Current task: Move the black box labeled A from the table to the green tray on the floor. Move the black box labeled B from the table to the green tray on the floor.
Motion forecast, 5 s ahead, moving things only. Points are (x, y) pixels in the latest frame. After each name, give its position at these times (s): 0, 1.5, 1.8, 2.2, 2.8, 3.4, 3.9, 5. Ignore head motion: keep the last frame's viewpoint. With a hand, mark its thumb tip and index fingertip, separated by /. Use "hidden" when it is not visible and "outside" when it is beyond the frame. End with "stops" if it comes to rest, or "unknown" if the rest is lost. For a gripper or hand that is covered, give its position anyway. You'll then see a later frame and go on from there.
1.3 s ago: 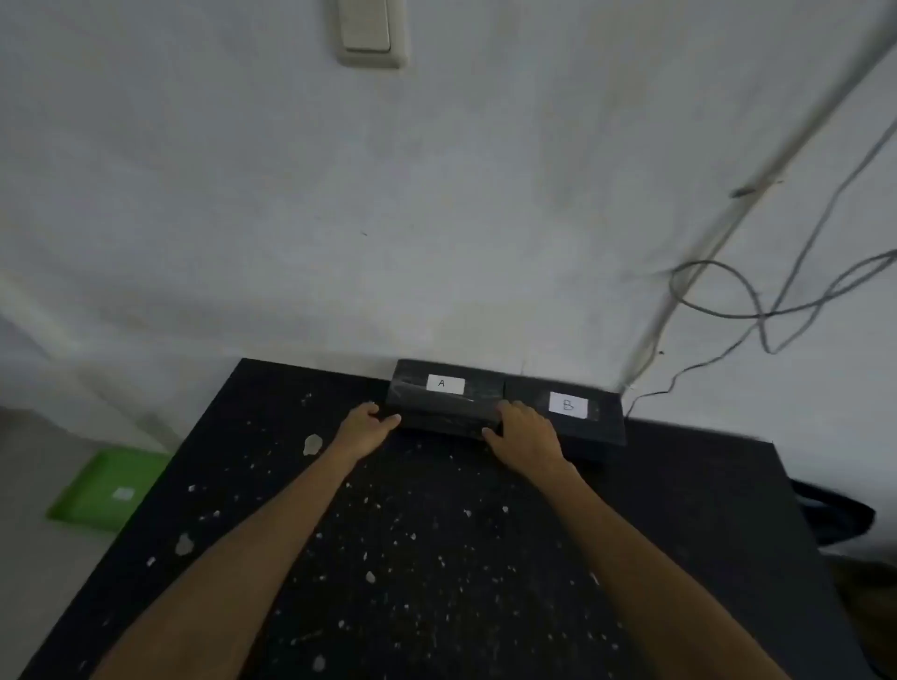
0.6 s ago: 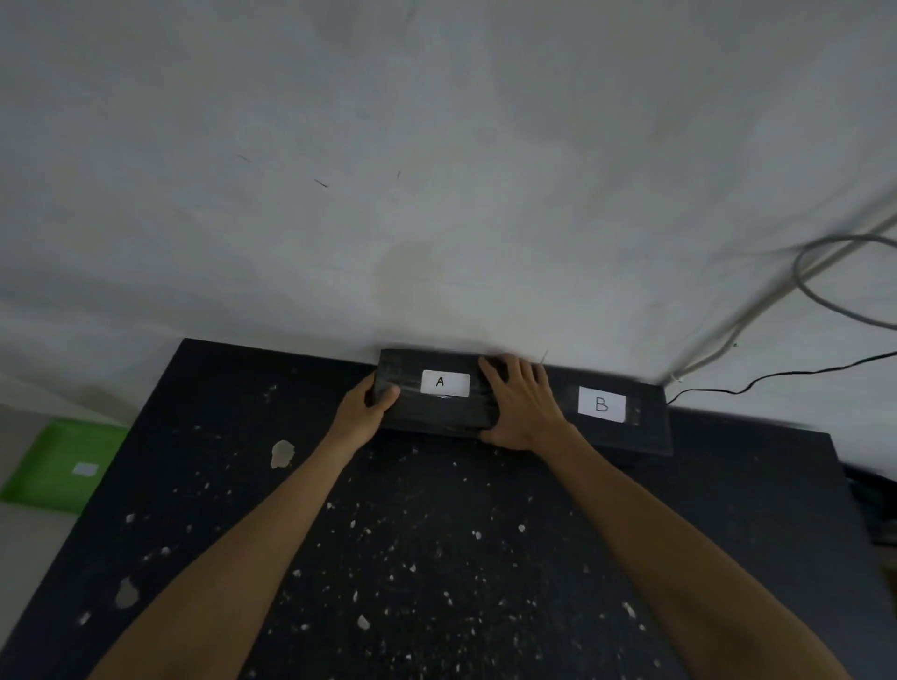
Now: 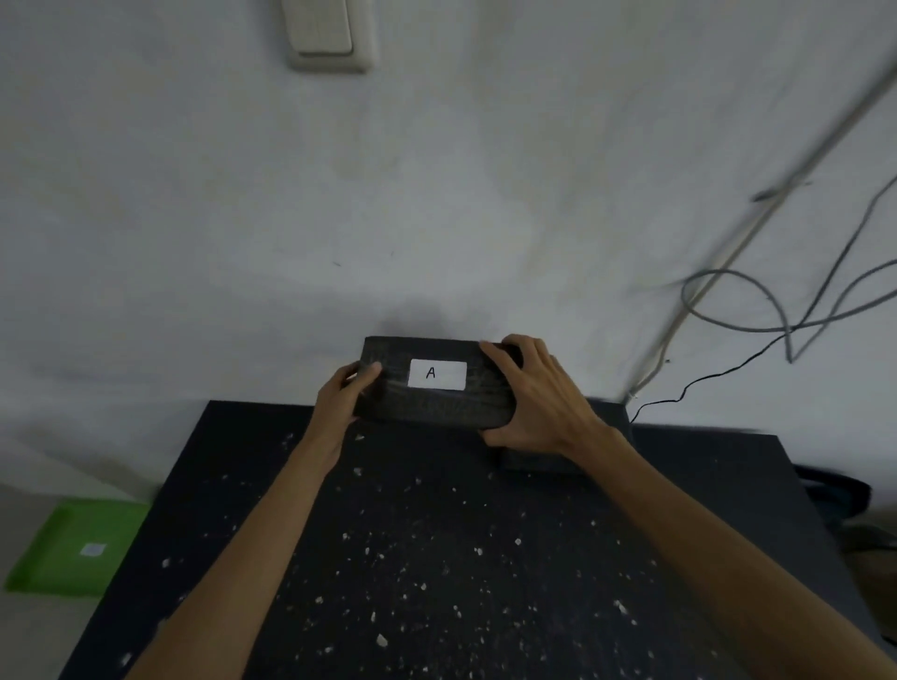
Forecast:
black box labeled A: (437, 381) outside outside outside (59, 504) (206, 520) (207, 522) outside
left hand: (378, 366)/(376, 364) outside outside outside (31, 505)/(22, 494) (176, 521)/(184, 516) (180, 525)/(175, 513) outside
right hand: (479, 434)/(485, 341) outside/(82, 373) outside outside (75, 501)/(112, 489) (220, 514)/(241, 508) (216, 519)/(243, 508) outside

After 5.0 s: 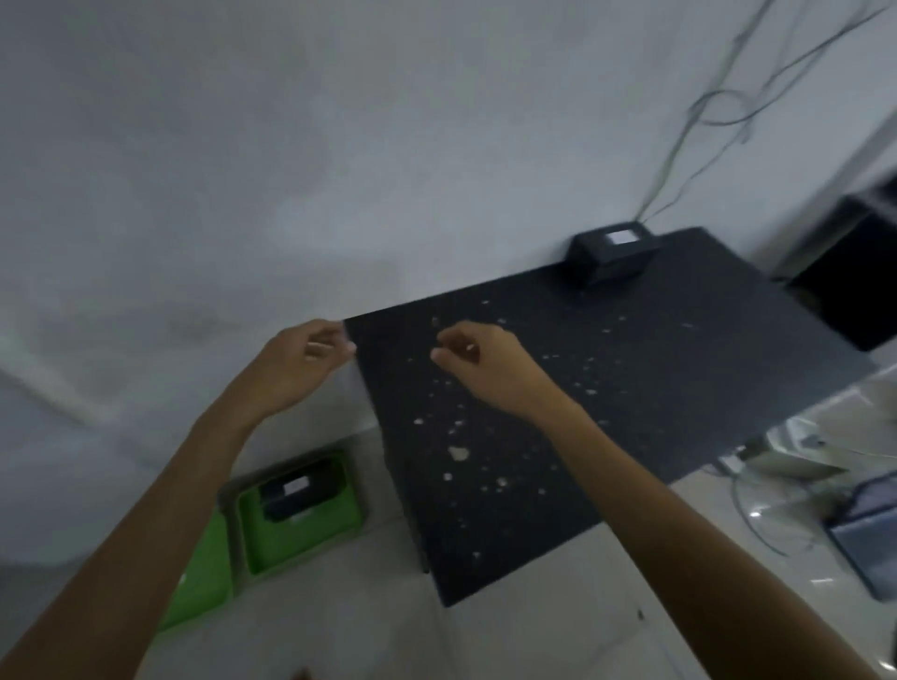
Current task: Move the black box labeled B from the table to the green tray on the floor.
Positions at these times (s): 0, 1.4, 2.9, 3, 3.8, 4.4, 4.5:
black box labeled B: (614, 252) (618, 245) (752, 74) (772, 65) (706, 115) (431, 347) (371, 397)
left hand: (352, 341)/(348, 328) (635, 251)/(606, 235) (871, 41)/(781, 34) outside/(812, 19) (833, 84)/(736, 91) (522, 357)/(426, 424) (426, 433)/(335, 497)
right hand: (435, 353)/(439, 342) (683, 228)/(682, 233) outside/(877, 37) outside (864, 76)/(839, 58) (560, 302)/(525, 261) (492, 351)/(462, 304)

